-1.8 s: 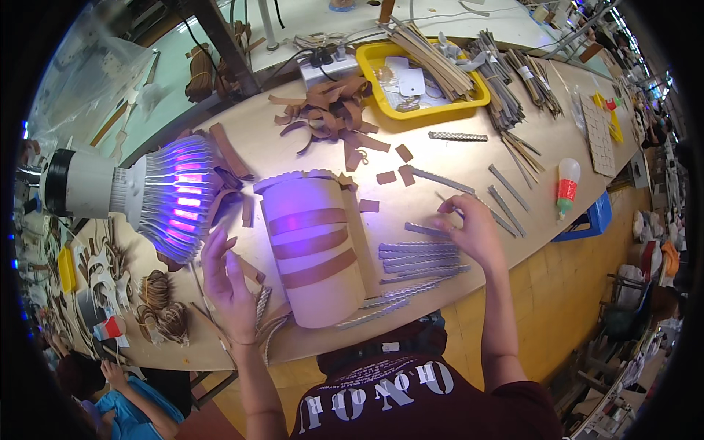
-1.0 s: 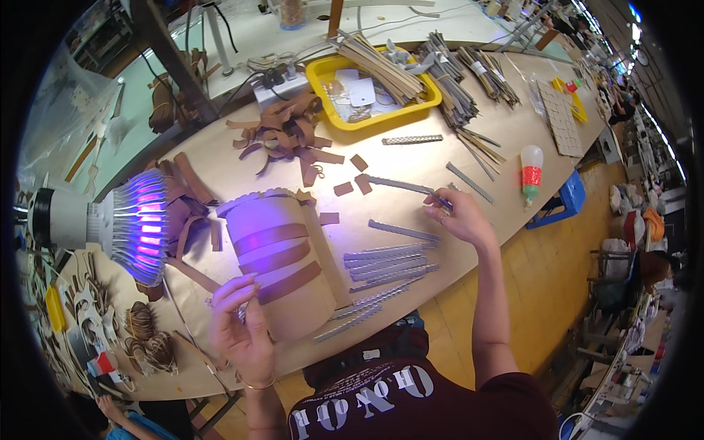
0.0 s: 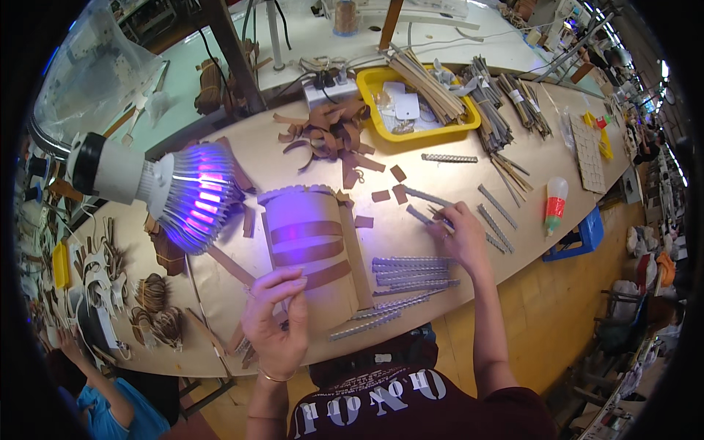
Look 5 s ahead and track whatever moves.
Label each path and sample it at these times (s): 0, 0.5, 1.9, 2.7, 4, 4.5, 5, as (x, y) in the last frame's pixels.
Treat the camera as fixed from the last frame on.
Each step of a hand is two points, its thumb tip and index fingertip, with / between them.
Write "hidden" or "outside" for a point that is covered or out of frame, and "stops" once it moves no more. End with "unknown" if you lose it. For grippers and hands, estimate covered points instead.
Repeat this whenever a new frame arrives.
black thread snips: (442, 219) (415, 250) (349, 214) (349, 182) hidden hidden hidden
silver braided strip: (411, 261) (405, 258) (300, 228) (309, 206) (297, 233) hidden hidden
left hand: (299, 293)/(298, 283) (285, 295)/(286, 287) (282, 285)/(297, 271) (295, 256)/(303, 247) (285, 241)/(279, 232) (275, 246)/(265, 230) (269, 251)/(259, 234)
right hand: (430, 232)/(437, 223) (404, 260)/(410, 250) (315, 243)/(321, 233) (319, 184)/(331, 175) (324, 232)/(320, 216) (309, 233)/(321, 223) (307, 231)/(325, 223)

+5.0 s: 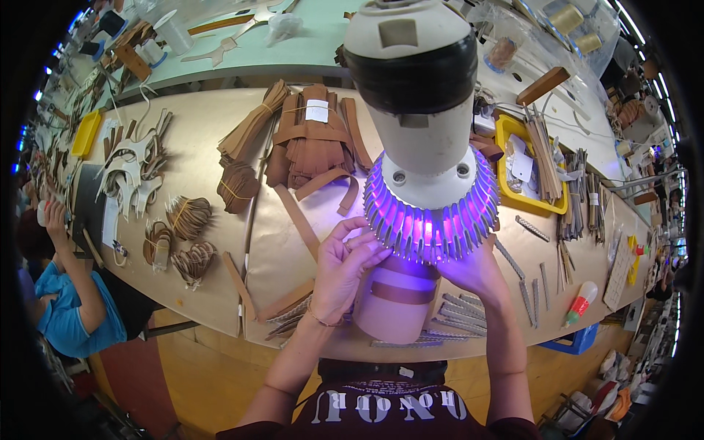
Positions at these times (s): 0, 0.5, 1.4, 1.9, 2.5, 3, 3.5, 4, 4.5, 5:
black thread snips: hidden hidden hidden (459, 238) (458, 249) (448, 248) (444, 249) (448, 247) (494, 251) (478, 265)
silver braided strip: hidden hidden hidden (413, 243) (410, 244) (406, 247) (402, 247) (404, 241) (442, 251) (453, 254)
brown leather strip: hidden hidden hidden hidden (420, 253) (420, 253) (420, 253) (420, 253) (444, 255) (466, 252)
left hand: (372, 244)/(364, 220) (378, 233)/(368, 220) (380, 268)/(389, 247) (381, 274)/(402, 252) (380, 266)/(393, 250) (380, 268)/(391, 250) (374, 270)/(388, 252) (360, 265)/(381, 246) (446, 261)/(448, 243) (473, 260)/(470, 253)
right hand: (422, 243)/(435, 242) (421, 242)/(428, 226) (428, 248)/(445, 238) (441, 248)/(454, 253) (441, 257)/(437, 252) (432, 254)/(430, 260) (425, 253)/(429, 267) (426, 249)/(435, 251) (481, 252)/(479, 235) (488, 272)/(466, 257)

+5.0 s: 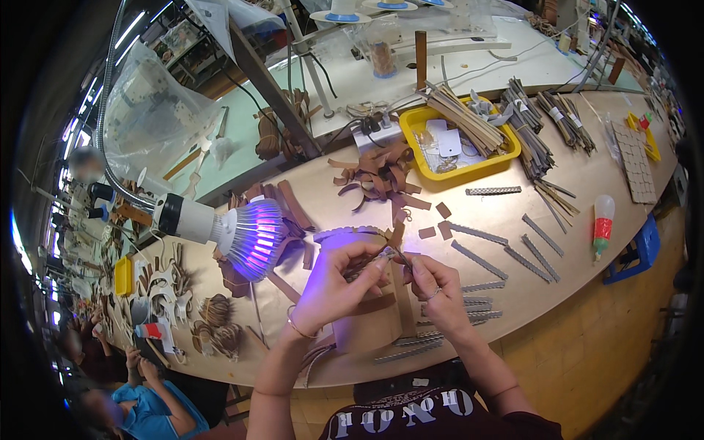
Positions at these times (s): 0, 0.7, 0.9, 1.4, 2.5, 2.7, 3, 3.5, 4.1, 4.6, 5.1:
black thread snips: (405, 262) (415, 266) (417, 267) (441, 261) (480, 217) (486, 209) (487, 207) (504, 231) (485, 268) (489, 273) (344, 302)
silver braided strip: (368, 264) (381, 267) (384, 268) hidden hidden hidden hidden hidden hidden hidden hidden
silver braided strip: hidden hidden hidden hidden hidden hidden hidden hidden (468, 292) (469, 272) (311, 308)
left hand: (382, 262)/(387, 256) (400, 263)/(401, 260) (405, 265)/(406, 263) (423, 259)/(424, 250) (279, 332)/(280, 325) (246, 339)/(246, 335) (263, 332)/(264, 328) (268, 335)/(256, 331) (298, 325)/(296, 310) (324, 326)/(322, 309) (306, 298)/(317, 282)
right hand: (414, 263)/(395, 260) (421, 264)/(411, 279) (423, 260)/(416, 284) (451, 246)/(435, 252) (447, 207)/(433, 206) (482, 195)/(468, 193) (495, 204)/(482, 199) (504, 211)/(493, 206) (468, 277)/(472, 268) (472, 278)/(478, 270) (323, 320)/(324, 299)

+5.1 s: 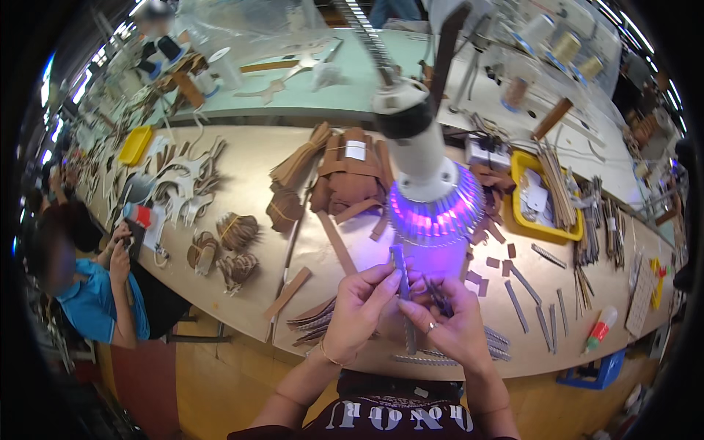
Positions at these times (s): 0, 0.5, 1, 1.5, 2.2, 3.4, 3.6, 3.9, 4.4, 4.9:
black thread snips: (438, 296) (462, 288) (459, 289) (460, 283) (506, 253) (501, 242) (499, 249) (522, 286) (472, 285) (439, 276)
silver braided strip: (403, 288) (420, 285) (421, 282) (425, 283) (432, 283) (467, 247) (464, 253) (453, 274) (431, 276) (406, 280)
left hand: (398, 275)/(410, 263) (413, 297)/(422, 286) (413, 293)/(421, 285) (417, 295)/(425, 286) (414, 266)/(436, 294) (407, 269)/(417, 269) (412, 267)/(423, 274) (418, 274)/(427, 277) (405, 282)/(402, 271) (398, 281)/(395, 259)
right hand: (406, 305)/(415, 283) (431, 287)/(439, 276) (433, 286)/(438, 279) (433, 279)/(438, 277) (485, 254)/(482, 255) (474, 239)/(476, 240) (476, 247)/(479, 245) (499, 264)/(516, 242) (453, 287)/(451, 282) (423, 286)/(423, 276)

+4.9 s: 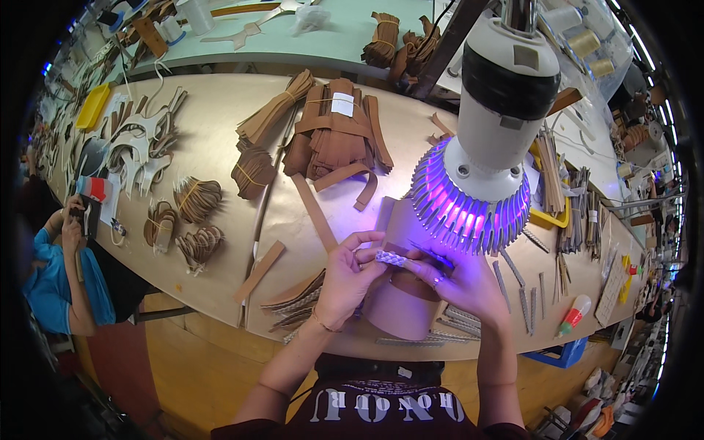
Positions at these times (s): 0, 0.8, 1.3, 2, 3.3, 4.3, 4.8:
black thread snips: (435, 257) (439, 258) (437, 256) (416, 248) (470, 265) (454, 269) (442, 270)
silver braided strip: (398, 261) (399, 256) (399, 256) (399, 253) (424, 265) (413, 264) (409, 265)
left hand: (387, 261)/(383, 234) (380, 258)/(377, 229) (379, 255)/(371, 228) (387, 251)/(379, 235) (395, 286)/(403, 269) (387, 292)/(398, 268) (385, 291)/(395, 268)
right hand: (417, 268)/(417, 256) (416, 263)/(417, 251) (414, 259)/(418, 249) (411, 257)/(418, 249) (452, 274)/(457, 278) (441, 274)/(447, 278) (432, 273)/(442, 274)

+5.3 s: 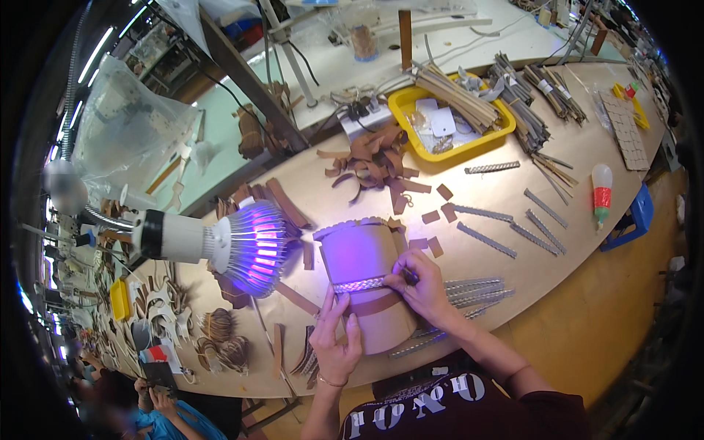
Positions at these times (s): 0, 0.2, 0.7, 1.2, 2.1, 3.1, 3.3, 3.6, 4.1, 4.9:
black thread snips: (408, 275) (406, 269) (414, 244) (398, 245) (427, 253) (435, 231) (416, 234) (394, 257) (393, 260) (404, 259)
silver braided strip: (361, 284) (353, 282) (366, 280) (366, 250) (391, 255) (389, 241) (382, 264) (370, 281) (363, 278) (356, 279)
brown leather strip: (363, 288) (358, 288) (376, 281) (375, 240) (400, 248) (385, 246) hidden hidden hidden hidden
left hand: (353, 318)/(346, 297) (353, 313)/(335, 291) (378, 279)/(376, 268) (377, 245)/(381, 239) (406, 249)/(409, 239) (404, 239)/(412, 241) (381, 259)/(389, 242) (369, 279)/(365, 254) (389, 318)/(372, 288) (397, 316)/(374, 282)
right hand: (380, 280)/(397, 266) (384, 285)/(397, 267) (387, 254)/(400, 240) (411, 248)/(397, 262) (430, 241)/(424, 267) (436, 233)/(421, 237) (399, 249)/(396, 240) (377, 269)/(381, 270) (378, 266)/(393, 267) (385, 269)/(387, 271)

